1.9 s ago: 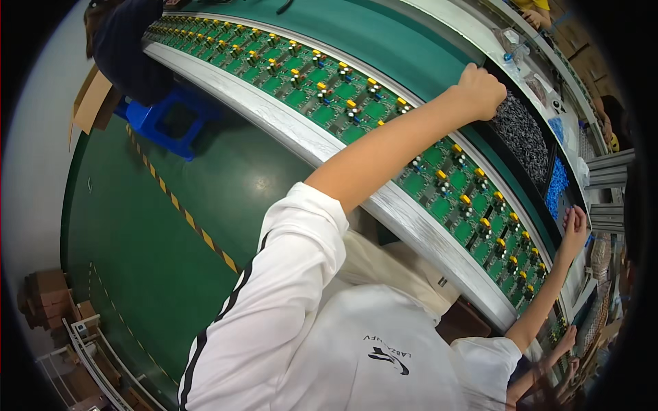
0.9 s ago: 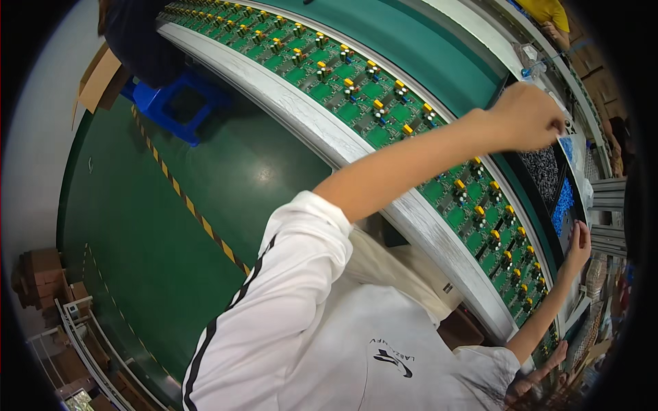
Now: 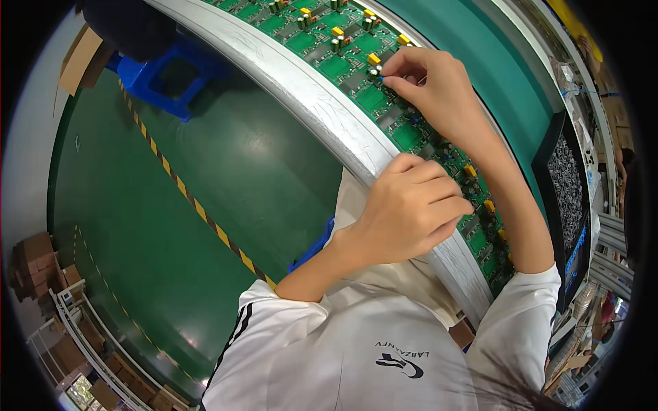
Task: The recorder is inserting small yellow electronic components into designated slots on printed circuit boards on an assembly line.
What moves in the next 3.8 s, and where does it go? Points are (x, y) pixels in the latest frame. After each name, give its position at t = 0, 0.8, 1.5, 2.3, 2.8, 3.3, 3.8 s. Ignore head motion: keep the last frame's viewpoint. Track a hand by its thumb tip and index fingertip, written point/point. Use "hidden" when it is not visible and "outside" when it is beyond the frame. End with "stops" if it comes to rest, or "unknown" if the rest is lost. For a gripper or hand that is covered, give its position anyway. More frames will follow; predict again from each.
small blue component: (380, 79) (383, 81) (398, 98) (415, 118) (415, 118) (415, 118) hidden
small black component: (471, 213) (471, 215) (415, 146) (404, 94) (407, 94) hidden hidden
left hand: (449, 213)/(462, 212) (450, 212)/(462, 212) (411, 160)/(415, 147) (388, 91)/(394, 88) (400, 92)/(402, 93) (402, 96)/(402, 94) (377, 114)/(398, 92)
right hand: (389, 81)/(391, 75) (389, 83)/(396, 81) (385, 81)/(393, 71) (541, 250)/(539, 250) (540, 247)/(538, 247) (535, 245)/(535, 245) (532, 272)/(534, 268)

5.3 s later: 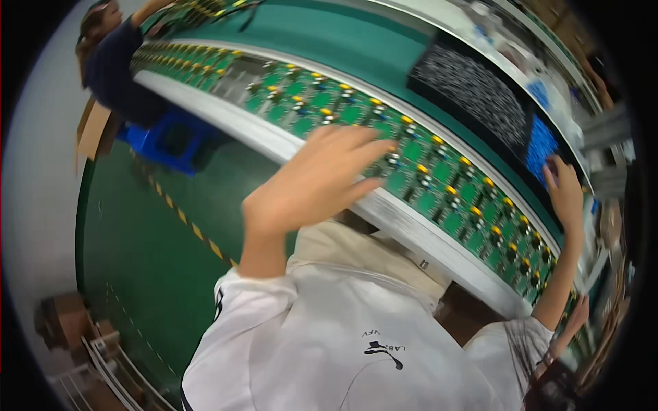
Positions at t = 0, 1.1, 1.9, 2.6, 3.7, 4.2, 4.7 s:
small blue component: hidden hidden (303, 71) (294, 77) (293, 80) (303, 84) (315, 88)
small black component: hidden hidden (320, 140) (313, 148) (290, 133) (273, 123) (295, 79)
left hand: (374, 181)/(392, 143) (479, 71)/(483, 69) (316, 151)/(313, 139) (307, 160)/(303, 145) (287, 141)/(282, 128) (272, 130)/(269, 117) (280, 85)/(282, 76)
right hand: (549, 170)/(550, 164) (558, 123)/(552, 115) (318, 72)/(317, 69) (307, 76)/(310, 71) (304, 80)/(308, 75) (304, 80)/(309, 78) (337, 69)/(337, 60)

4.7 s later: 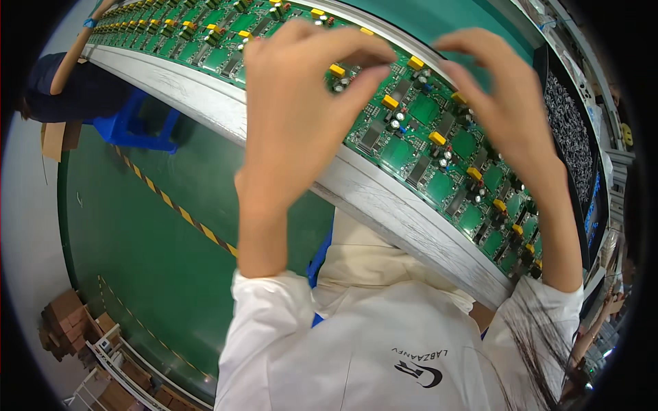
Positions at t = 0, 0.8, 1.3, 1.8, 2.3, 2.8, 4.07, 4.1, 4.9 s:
small blue component: hidden hidden hidden hidden hidden (586, 190) (423, 82) (397, 79) (355, 91)
small black component: (394, 64) (409, 67) (403, 67) (383, 62) (367, 59) hidden hidden hidden hidden
small black component: hidden hidden hidden hidden hidden hidden (429, 231) (421, 230) (360, 214)
left hand: (357, 65)/(367, 49) (397, 67)/(395, 64) (394, 51)/(391, 47) (376, 71)/(382, 65) (355, 61)/(363, 50) (526, 96)/(537, 85) (411, 232)/(416, 229) (404, 231)/(409, 228) (356, 218)/(348, 211)
right hand: (449, 64)/(445, 46) (593, 203)/(589, 203) (593, 200)/(590, 196) (587, 193)/(586, 186) (587, 193)/(588, 182) (589, 193)/(585, 185) (443, 96)/(440, 83) (416, 91)/(413, 78) (364, 94)/(368, 86)

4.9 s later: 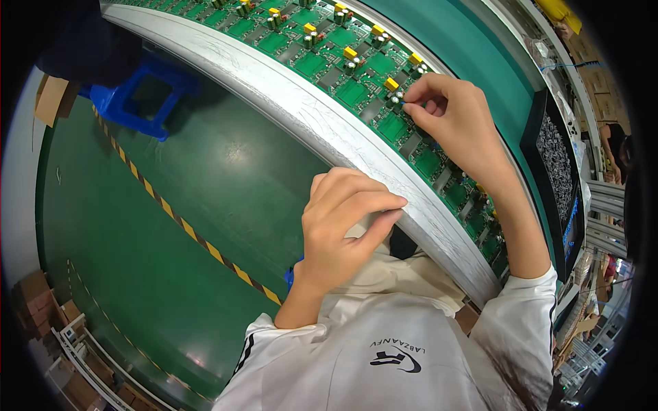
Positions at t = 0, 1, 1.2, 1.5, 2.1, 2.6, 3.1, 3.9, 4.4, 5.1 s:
small black component: (404, 208) (406, 212) (404, 213) (410, 227) hidden hidden hidden hidden (496, 314) (413, 137)
left hand: (396, 211)/(398, 203) (396, 214)/(400, 207) (395, 214)/(398, 207) (395, 227)/(399, 220) (337, 362)/(319, 358) outside unknown
right hand: (412, 109)/(414, 103) (410, 108)/(414, 100) (410, 109)/(413, 102) (413, 106)/(417, 102) (426, 72)/(425, 64) (307, 243)/(304, 208) (296, 232)/(290, 204) (354, 164)/(344, 147) (574, 216)/(574, 207) (567, 230)/(567, 223)

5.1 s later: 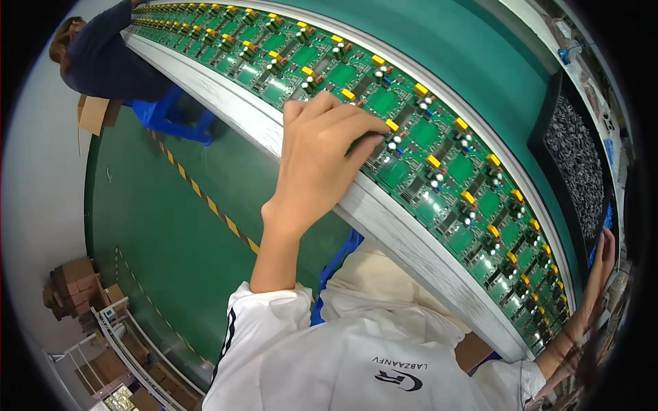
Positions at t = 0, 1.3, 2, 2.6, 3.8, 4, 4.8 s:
left hand: (371, 137)/(377, 128) (364, 142)/(374, 131) (333, 121)/(342, 111) (548, 138)/(556, 135) (571, 122)/(569, 118) (563, 153)/(566, 151) (340, 158)/(339, 151)
right hand: (602, 237)/(603, 228) (599, 237)/(601, 230) (597, 227)/(599, 222) (603, 230)/(603, 223) (606, 232)/(611, 219) (605, 229)/(608, 219) (462, 286)/(469, 269)

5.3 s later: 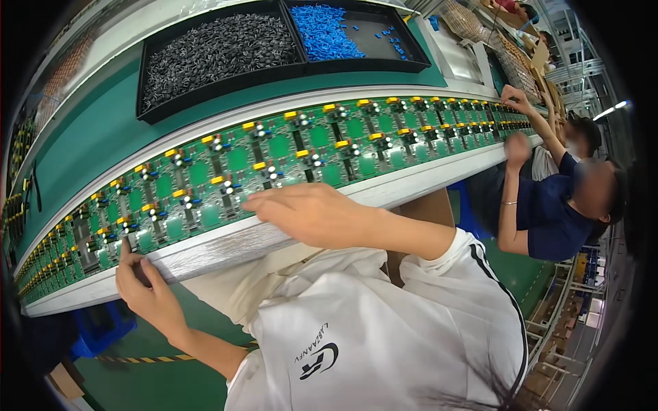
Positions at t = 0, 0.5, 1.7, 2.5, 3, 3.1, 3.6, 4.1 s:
small blue component: hidden hidden (85, 207) (84, 214) (78, 225) hidden hidden hidden
small black component: hidden hidden (154, 266) (148, 269) (98, 230) (90, 208) (101, 191) hidden
left hand: (141, 261)/(138, 259) (141, 268)/(138, 264) (156, 270)/(147, 269) (152, 272)/(141, 272) (101, 243)/(94, 236) (91, 217)/(87, 212) (100, 195)/(98, 194) (96, 205)/(97, 200)
right hand: (273, 220)/(264, 213) (273, 217)/(264, 214) (94, 192)/(95, 185) (93, 198)/(93, 192) (100, 180)/(90, 177) (122, 128)/(111, 118) (359, 30)/(362, 27) (350, 27)/(352, 24)

